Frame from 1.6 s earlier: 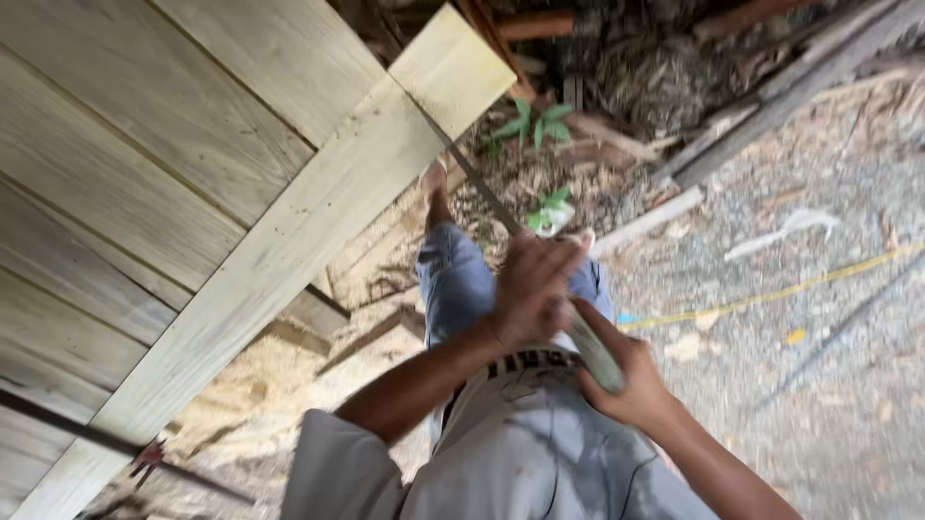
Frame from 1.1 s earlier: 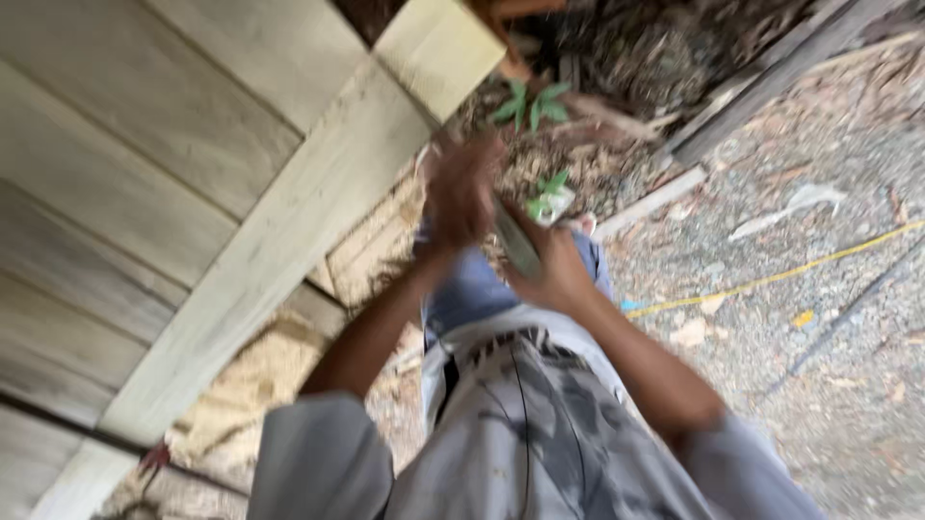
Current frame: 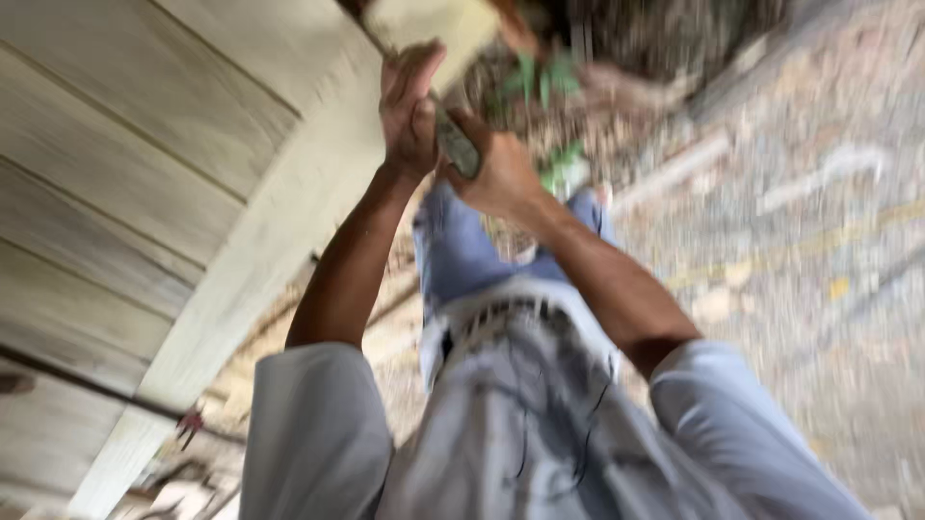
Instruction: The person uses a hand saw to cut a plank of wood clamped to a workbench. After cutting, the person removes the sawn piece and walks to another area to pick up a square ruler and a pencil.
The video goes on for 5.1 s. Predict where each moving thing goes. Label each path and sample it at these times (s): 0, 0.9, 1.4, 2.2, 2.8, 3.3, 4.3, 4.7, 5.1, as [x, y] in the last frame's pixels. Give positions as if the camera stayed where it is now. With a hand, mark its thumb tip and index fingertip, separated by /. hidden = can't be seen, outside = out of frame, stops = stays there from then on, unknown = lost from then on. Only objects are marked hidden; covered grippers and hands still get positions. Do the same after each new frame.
hand saw with gray-green handle: [431, 108] [519, 195] [531, 215] [533, 242] [527, 220] [454, 137] [429, 111] [496, 186] [437, 113]
left hand: [444, 125]/[460, 87] [553, 224]/[567, 191] [574, 253]/[587, 217] [583, 308]/[585, 247] [577, 283]/[602, 231] [461, 102]/[485, 87] [444, 55]/[465, 49] [552, 214]/[570, 182] [425, 72]/[428, 41]
right hand: [464, 186]/[461, 123] [574, 314]/[571, 238] [591, 344]/[587, 264] [602, 383]/[601, 298] [591, 351]/[584, 268] [462, 176]/[460, 118] [438, 149]/[435, 114] [557, 299]/[551, 226] [447, 150]/[438, 103]

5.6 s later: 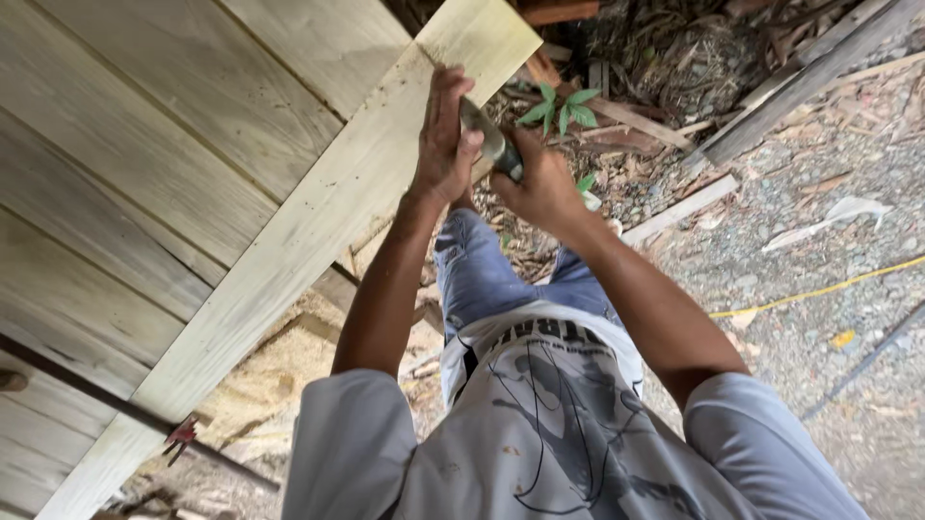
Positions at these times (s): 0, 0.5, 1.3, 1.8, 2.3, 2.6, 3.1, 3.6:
hand saw with gray-green handle: [477, 127] [565, 237] [547, 230] [509, 161] [492, 149] [552, 195] [561, 221] [484, 131]
left hand: [480, 140]/[471, 91] [674, 426]/[665, 292] [617, 356]/[609, 269] [588, 275]/[575, 188] [548, 220]/[541, 145] [631, 319]/[634, 227] [651, 364]/[645, 257] [513, 169]/[518, 80]
right hand: [505, 192]/[507, 142] [630, 398]/[625, 317] [591, 350]/[588, 292] [548, 259]/[546, 205] [520, 208]/[508, 171] [596, 324]/[592, 262] [612, 356]/[606, 299] [483, 173]/[488, 103]

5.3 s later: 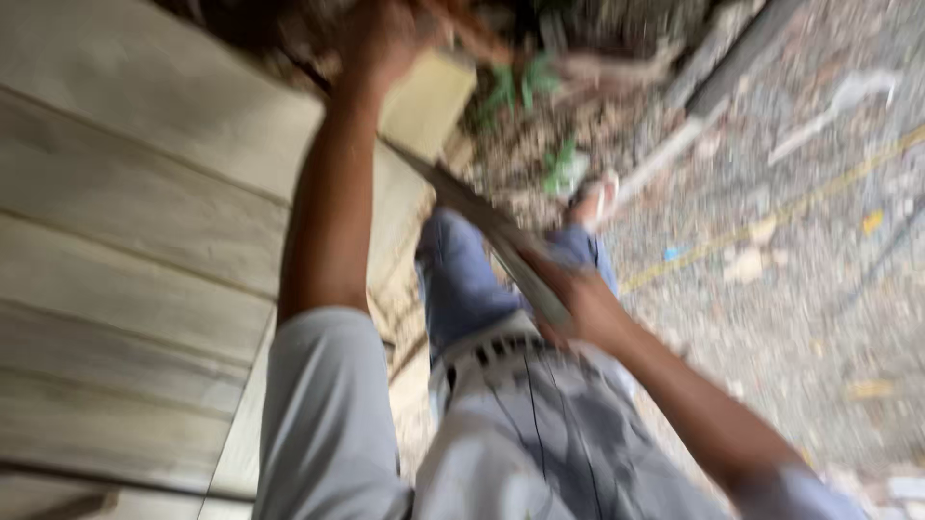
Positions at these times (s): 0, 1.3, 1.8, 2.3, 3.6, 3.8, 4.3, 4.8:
hand saw with gray-green handle: [477, 217] [517, 225] [548, 246] [503, 159] [655, 298] [615, 301] [509, 377] [470, 412]
pale wooden offcut block: [425, 101] [415, 82] [416, 87] hidden [472, 427] [453, 436] [521, 461] [572, 444]
left hand: [453, 52]/[421, 50] [438, 19]/[413, 5] [429, 25]/[401, 17] unknown
right hand: [544, 309]/[527, 237] [594, 329]/[574, 274] [639, 371]/[620, 302] [563, 271]/[559, 217] [664, 299]/[681, 297] [634, 309]/[645, 304] [533, 381]/[532, 366] [487, 416]/[474, 395]

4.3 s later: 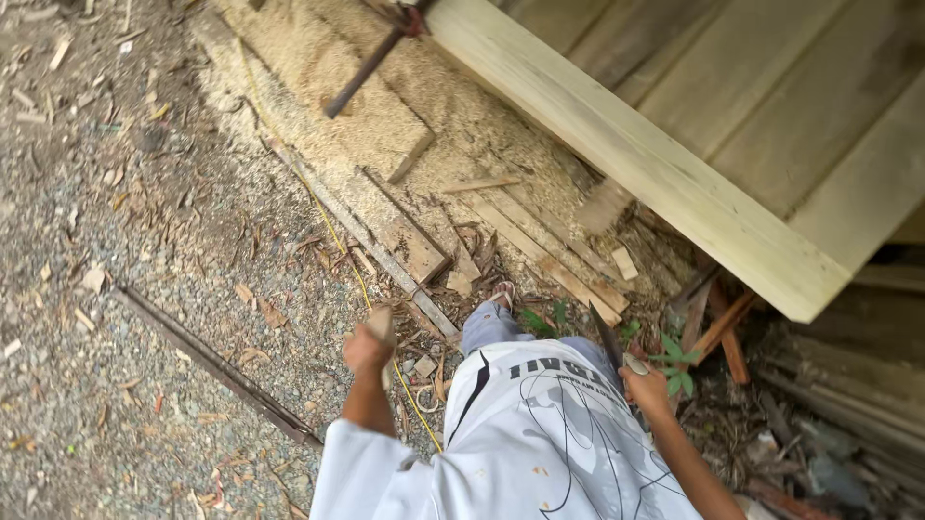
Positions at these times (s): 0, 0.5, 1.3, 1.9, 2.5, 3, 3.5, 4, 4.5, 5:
hand saw with gray-green handle: [608, 341] [546, 292] [560, 331] [521, 360] [346, 314] [175, 240] [123, 163] [52, 58] outside outside
pale wooden offcut block: [380, 324] [386, 386] [336, 115] stops
left hand: [394, 338]/[367, 327] [372, 366]/[367, 375] [428, 348]/[428, 359] [370, 426]/[403, 414] [170, 407]/[181, 399] [148, 398]/[160, 406] [4, 281]/[27, 284] outside outside outside
right hand: [620, 365]/[622, 364] [565, 311]/[572, 300] [567, 344]/[580, 341] [534, 372]/[544, 368] [349, 314]/[361, 323] [193, 259]/[209, 237] [119, 166]/[142, 175] [63, 91]/[82, 101] outside outside

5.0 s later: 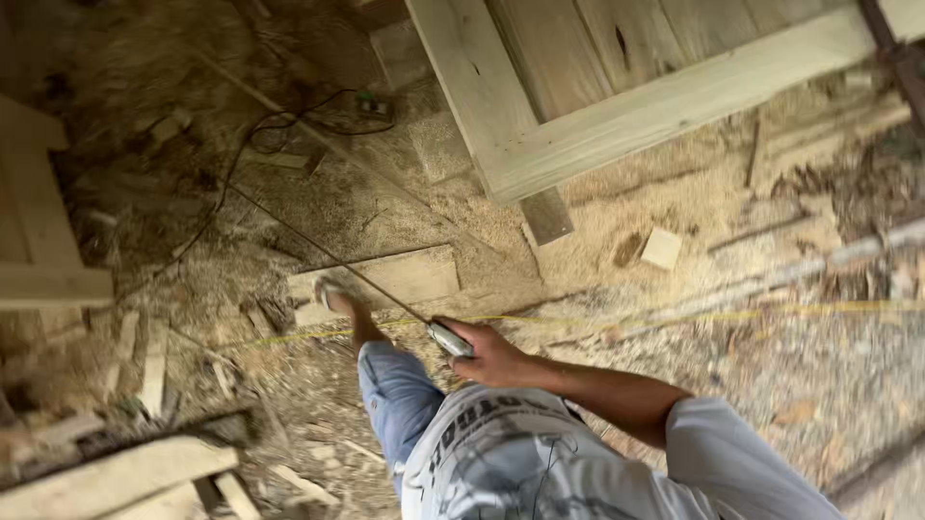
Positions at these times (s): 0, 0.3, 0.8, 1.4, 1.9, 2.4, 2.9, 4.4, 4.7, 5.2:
hand saw with gray-green handle: [354, 272] [292, 158] [358, 37] [518, 70] [500, 113] [546, 93] [569, 110] hidden hidden hidden
left hand: [387, 432]/[403, 442] [254, 310]/[267, 320] [177, 151]/[185, 163] [244, 190]/[250, 203] [247, 160]/[256, 194] [130, 167]/[149, 196] [165, 122]/[176, 154] outside outside outside
right hand: [456, 362]/[434, 316] [290, 195]/[294, 153] [298, 96]/[336, 58] [445, 143]/[491, 117] [437, 166]/[477, 147] [429, 129]/[472, 118] [454, 102]/[492, 99] outside outside outside

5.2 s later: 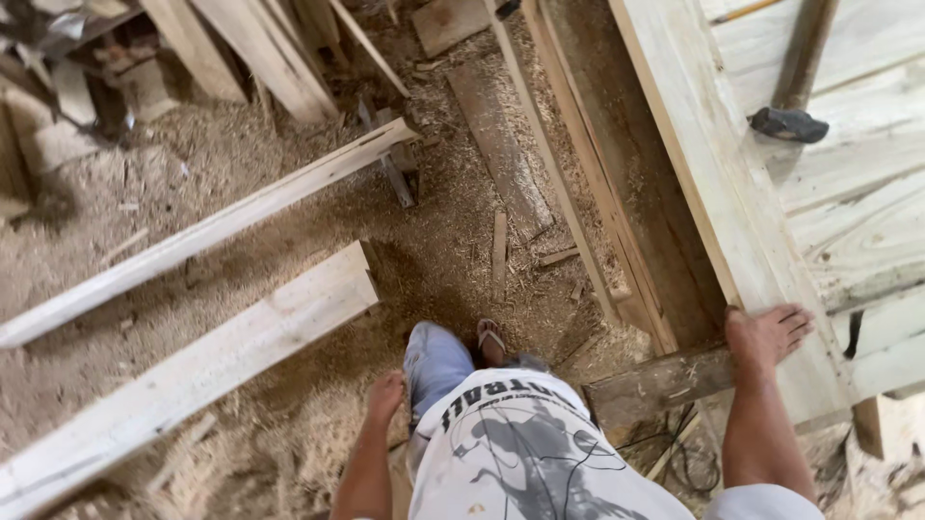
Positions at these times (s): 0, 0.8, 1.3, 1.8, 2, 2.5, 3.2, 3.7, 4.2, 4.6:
left hand: [400, 365]/[406, 373] [454, 80]/[453, 99] outside outside outside outside outside outside outside outside
right hand: [731, 304]/[805, 306] [544, 122]/[546, 120] outside outside outside outside outside outside outside outside

